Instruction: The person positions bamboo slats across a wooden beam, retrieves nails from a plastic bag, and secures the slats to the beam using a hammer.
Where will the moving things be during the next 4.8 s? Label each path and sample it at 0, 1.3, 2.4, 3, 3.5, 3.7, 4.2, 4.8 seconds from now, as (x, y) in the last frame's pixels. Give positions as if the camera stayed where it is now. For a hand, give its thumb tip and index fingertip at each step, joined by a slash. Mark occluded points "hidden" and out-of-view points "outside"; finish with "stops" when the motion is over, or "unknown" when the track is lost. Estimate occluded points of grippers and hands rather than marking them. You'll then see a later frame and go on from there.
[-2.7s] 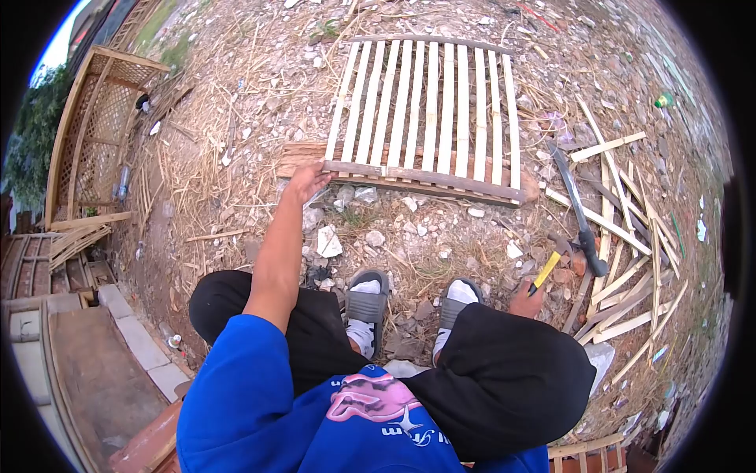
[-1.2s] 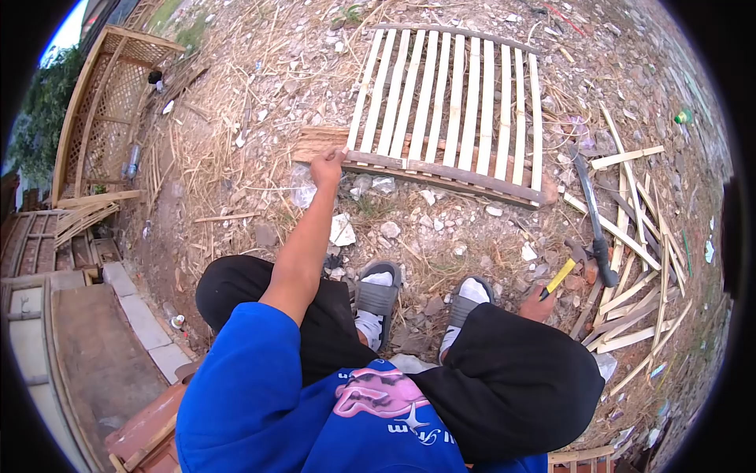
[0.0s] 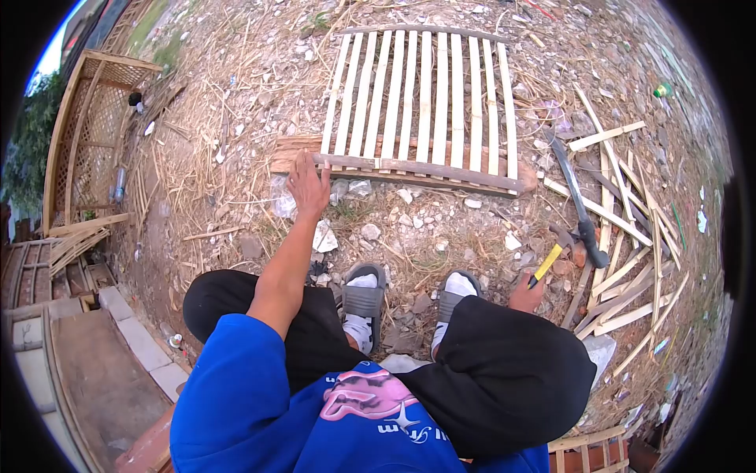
left hand: (326, 166)/(307, 150) (354, 175)/(339, 157) (346, 172)/(335, 155) (325, 174)/(312, 148) (323, 170)/(308, 151) (321, 171)/(315, 160) (322, 179)/(317, 161) (310, 172)/(315, 165)

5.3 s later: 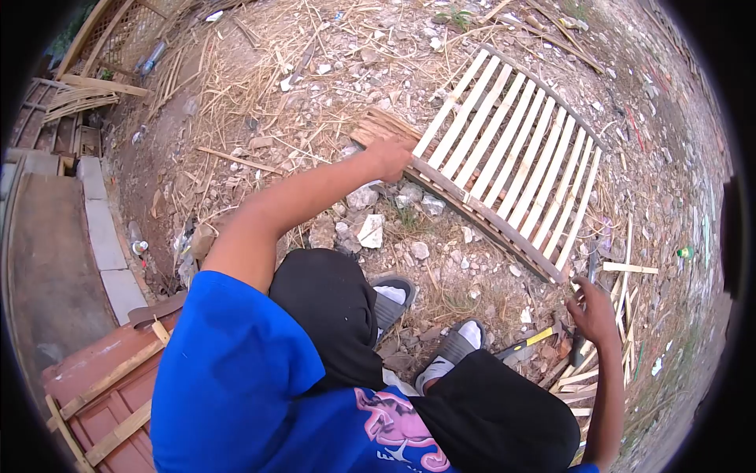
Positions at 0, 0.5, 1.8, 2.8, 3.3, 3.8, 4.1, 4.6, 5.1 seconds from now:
left hand: (396, 170)/(403, 162) (396, 176)/(410, 159) (363, 173)/(361, 169) (397, 147)/(396, 138) (429, 138)/(433, 129) (357, 168)/(361, 158) (361, 168)/(365, 163) (363, 170)/(364, 166) (366, 171)/(365, 163)
right hand: (569, 302)/(577, 283) (409, 203)/(421, 162) (424, 188)/(421, 160) (425, 190)/(423, 162) (427, 186)/(424, 160) stops

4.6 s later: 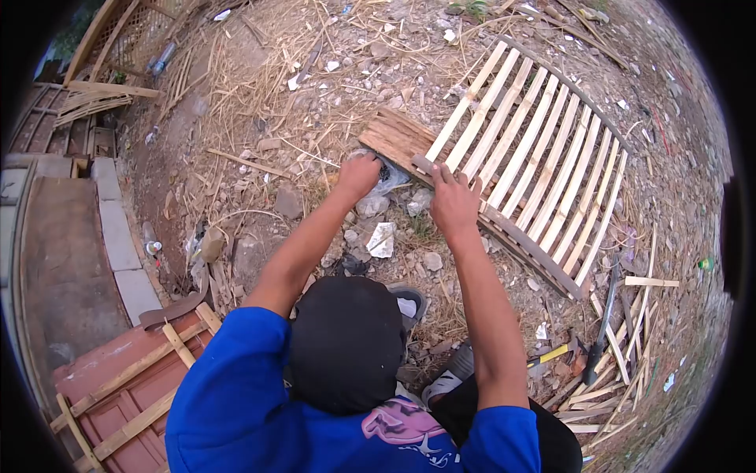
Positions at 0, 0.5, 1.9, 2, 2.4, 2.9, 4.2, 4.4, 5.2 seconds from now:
left hand: (373, 175)/(375, 170) (376, 176)/(374, 168) (429, 154)/(428, 147) (429, 156)/(428, 151) (425, 157)/(425, 152) (427, 162)/(426, 156) (431, 164)/(424, 162) stops
right hand: (444, 194)/(439, 166) (445, 190)/(439, 166) (441, 200)/(440, 166) (441, 199)/(440, 166) (440, 199)/(440, 166) (444, 194)/(439, 168) (447, 196)/(445, 163) (534, 197)/(529, 178) (544, 358)/(545, 358)

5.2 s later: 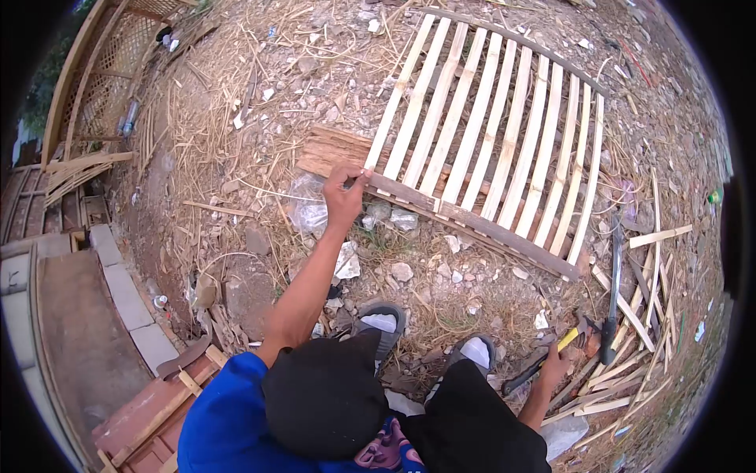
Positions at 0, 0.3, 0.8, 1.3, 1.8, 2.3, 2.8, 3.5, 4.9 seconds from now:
yellow-handled claw hammer: (567, 339) (579, 331) (370, 178) (365, 186) (370, 179) (368, 171) (371, 184) (371, 183) (385, 169)
right hand: (552, 345)/(553, 345) (566, 342)/(580, 333) (399, 207)/(396, 182) (394, 211)/(389, 185) (394, 206)/(390, 182) (391, 204)/(388, 177) (396, 208)/(392, 186) (396, 204)/(392, 181) (405, 201)/(406, 179)

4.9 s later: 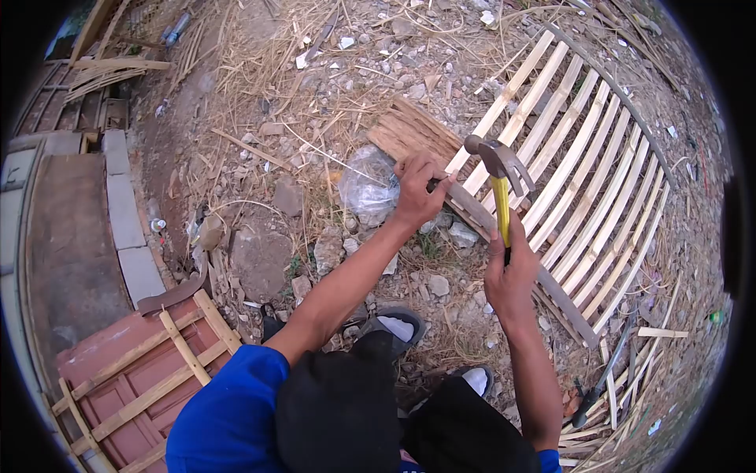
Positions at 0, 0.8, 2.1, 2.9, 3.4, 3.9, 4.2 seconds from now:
yellow-handled claw hammer: (501, 201) (497, 194) (480, 204) (605, 232) (567, 253) (559, 247) (561, 248)
left hand: (454, 180)/(441, 180) (455, 179)/(442, 183) (454, 180)/(441, 183) (459, 194)/(443, 172) (452, 201)/(432, 169) (358, 316)/(360, 310) (309, 326)/(313, 322)
right hand: (494, 234)/(502, 210) (493, 229)/(501, 201) (484, 233)/(490, 208) (586, 252)/(589, 234) (554, 264)/(557, 258) (545, 262)/(558, 252) (547, 263)/(556, 254)

